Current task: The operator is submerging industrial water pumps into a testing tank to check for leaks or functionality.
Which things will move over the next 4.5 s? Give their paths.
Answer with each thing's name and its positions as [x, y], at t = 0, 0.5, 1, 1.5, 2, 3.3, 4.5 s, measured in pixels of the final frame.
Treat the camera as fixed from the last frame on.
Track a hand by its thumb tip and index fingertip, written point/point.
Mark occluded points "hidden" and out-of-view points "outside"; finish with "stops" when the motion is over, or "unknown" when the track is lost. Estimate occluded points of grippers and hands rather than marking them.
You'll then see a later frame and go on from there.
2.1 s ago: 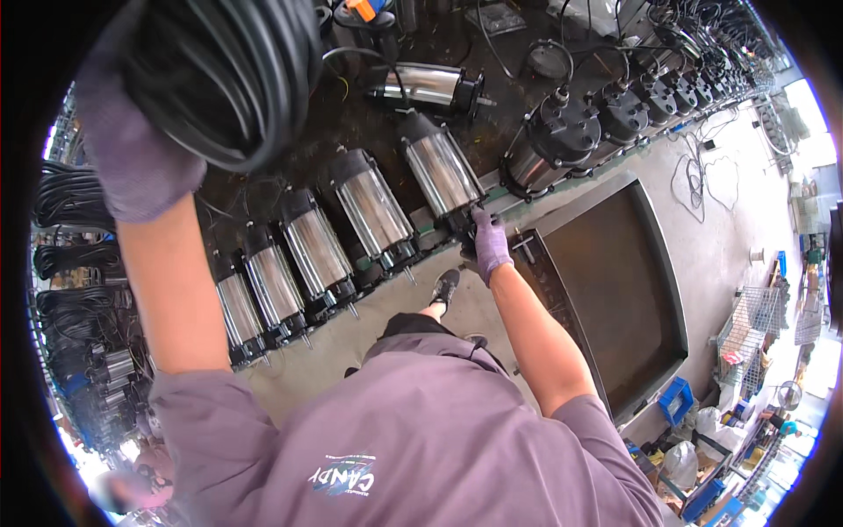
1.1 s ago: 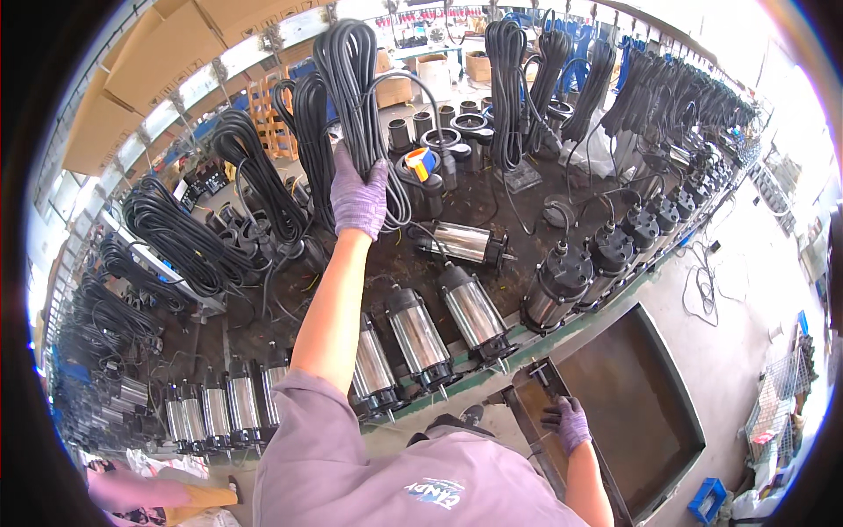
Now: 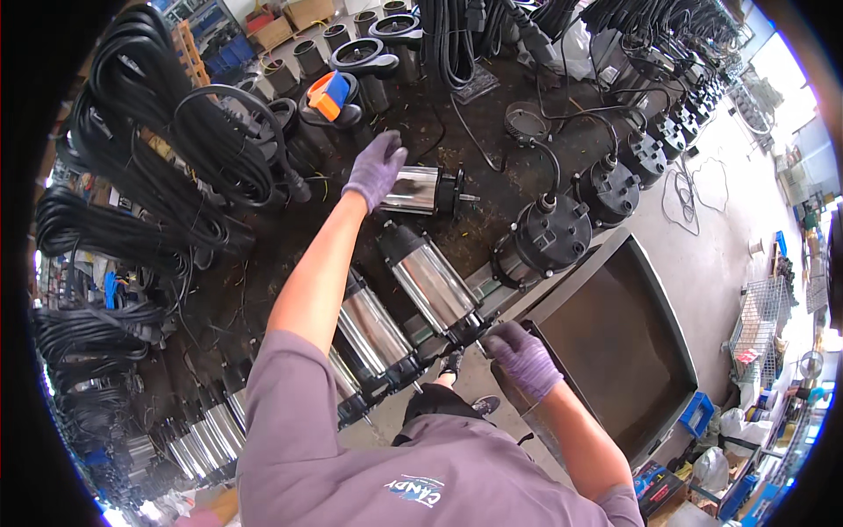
steel water pump with black ends: [414, 191] [413, 193] [399, 193] [401, 193] [370, 216] [572, 431] [569, 421]
left hand: [404, 152]/[397, 136] [416, 152]/[394, 156] [343, 153]/[325, 170] [336, 156]/[336, 162] [266, 181]/[291, 171] [599, 412]/[597, 402] [547, 362]/[541, 364]
right hand: [491, 341]/[491, 337] [496, 332]/[498, 331] [448, 190]/[468, 197] [447, 201]/[466, 192] [422, 265]/[461, 226] [603, 444]/[596, 440] [587, 456]/[596, 450]

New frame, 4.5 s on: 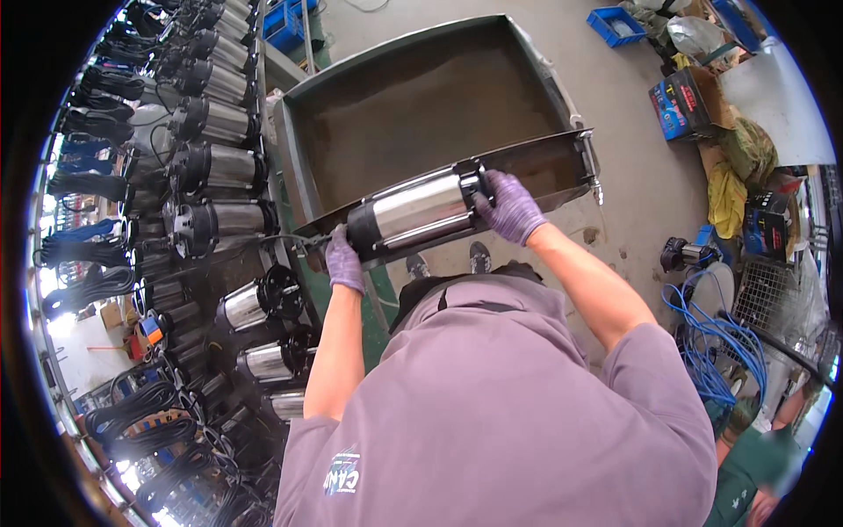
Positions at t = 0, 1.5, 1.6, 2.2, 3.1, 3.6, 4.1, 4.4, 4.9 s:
small T-handle wrench: hidden [485, 191] [485, 188] [476, 179] [462, 166] stops
left hand: [337, 224]/[352, 224] [345, 218]/[351, 242] stops
right hand: [476, 197]/[486, 179] [506, 191]/[505, 181] [501, 190]/[499, 183] [456, 200]/[455, 195] [479, 174]/[480, 169] [478, 174]/[467, 173] [481, 174]/[480, 170] [472, 177]/[483, 170] [471, 176]/[479, 166]

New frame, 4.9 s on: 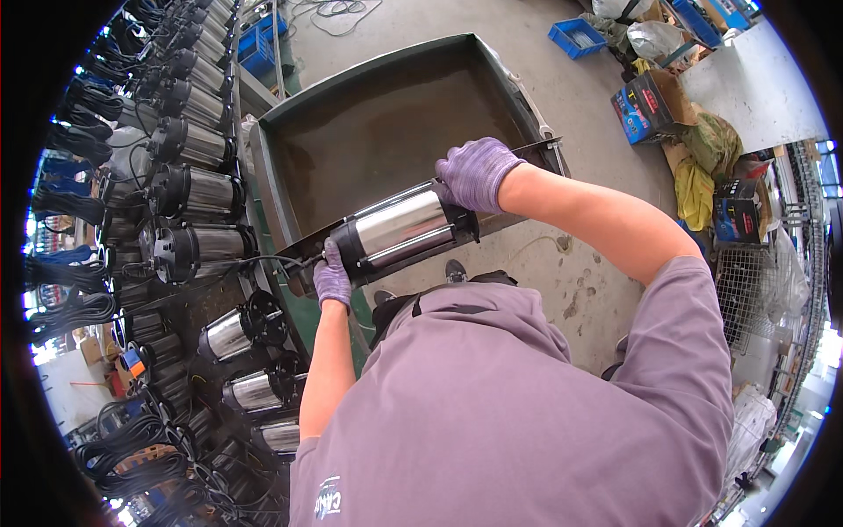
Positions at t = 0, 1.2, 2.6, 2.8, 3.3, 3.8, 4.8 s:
small T-handle wrench: [439, 180] [441, 181] [437, 183] [446, 149] [491, 173] hidden hidden
T-handle air fitting: hidden hidden hidden hidden hidden [494, 186] [456, 191]
right hand: [451, 188]/[458, 179] [450, 188]/[455, 178] [440, 183]/[456, 182] [454, 145]/[463, 143] [492, 173]/[489, 170] [504, 180]/[496, 178] [476, 200]/[481, 199]

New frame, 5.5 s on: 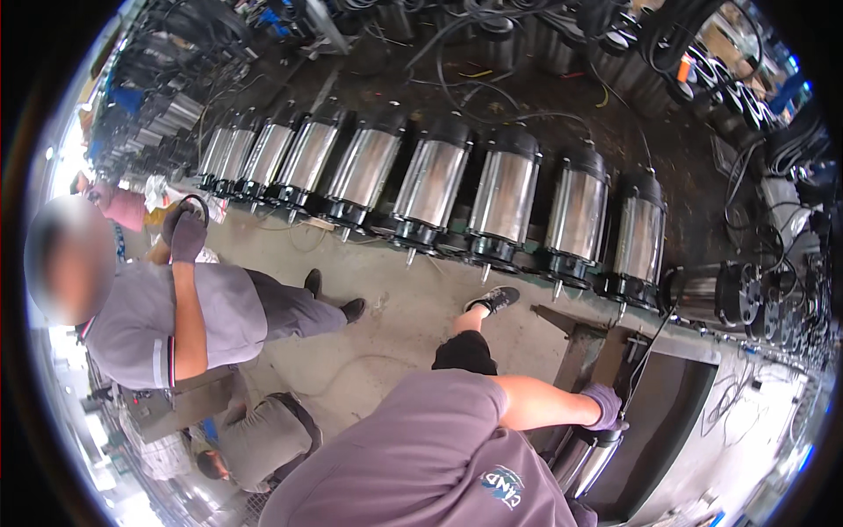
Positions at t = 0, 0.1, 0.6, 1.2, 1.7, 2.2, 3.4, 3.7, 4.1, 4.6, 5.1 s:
steel water pump with black ends: [586, 458] [586, 459] [589, 456] [604, 421] [603, 424] [602, 426] [598, 439] [591, 443] [584, 444] [590, 443] [593, 453]
left hand: [623, 425]/[603, 411] [624, 425]/[606, 411] [627, 423]/[607, 410] [607, 406]/[598, 397] [597, 470]/[603, 464] [589, 464]/[596, 457] [567, 495]/[572, 491] [556, 497]/[559, 493] [552, 498]/[556, 490] [558, 497]/[564, 493] [587, 451]/[611, 439]
right hand: [565, 505]/[565, 498] [565, 512]/[564, 506] [576, 490]/[571, 487] [587, 438]/[580, 437] [588, 440]/[580, 438] [589, 445]/[581, 442] [586, 503]/[579, 497] [580, 509]/[580, 503] [574, 505]/[567, 502] [579, 508]/[578, 510] [586, 508]/[594, 495]

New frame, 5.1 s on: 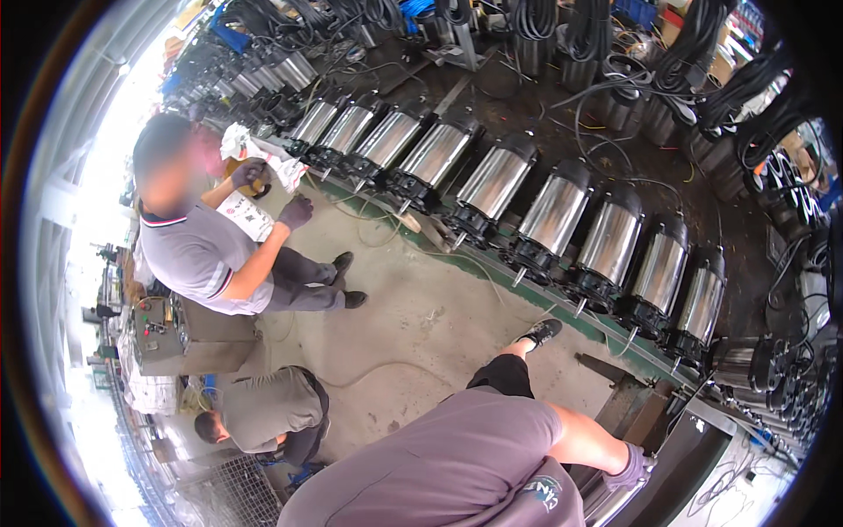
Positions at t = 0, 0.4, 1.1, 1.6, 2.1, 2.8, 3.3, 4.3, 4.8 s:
steel water pump with black ends: [613, 495] [625, 488] [606, 498] [599, 498] [606, 496] [616, 494] [604, 497] [605, 490] [598, 467]
left hand: [609, 491]/[631, 484] [613, 486]/[634, 485] [611, 486]/[631, 482] [610, 483]/[628, 481] [615, 483]/[636, 482] [613, 485]/[634, 482] [635, 476]/[646, 458] [637, 450]/[629, 420] [640, 446]/[637, 414]
right hand: outside outside/[600, 525] outside outside [601, 526]/[601, 518] outside/[608, 523] outside outside outside

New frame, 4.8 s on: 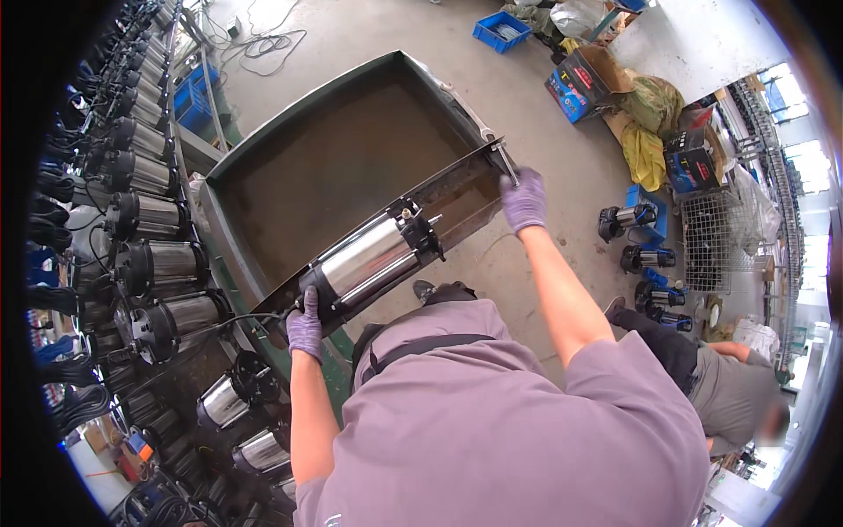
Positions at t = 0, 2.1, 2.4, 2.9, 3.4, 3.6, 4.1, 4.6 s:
steel water pump with black ends: [366, 263] [372, 260] [370, 261] [372, 260] [375, 262] [365, 261] [372, 259] [387, 240]
T-handle air fitting: [408, 215] [408, 215] [408, 215] [408, 215] [426, 250] [419, 279] [413, 287] [437, 268]
metal air hose nozzle: [506, 161] [408, 203] [501, 152] [478, 129] hidden hidden hidden hidden
left hand: [312, 288]/[309, 304] [319, 285]/[315, 299] [314, 287]/[317, 309] [295, 283]/[320, 301] [307, 296]/[325, 296] [310, 309]/[312, 294] [313, 318]/[328, 325] [270, 314]/[260, 311]
right hand: [501, 175]/[515, 168] [409, 209]/[413, 197] [495, 161]/[499, 159] [467, 145]/[483, 137] [417, 216]/[426, 214] [419, 225]/[434, 221] [419, 209]/[436, 200] [412, 198]/[423, 190]

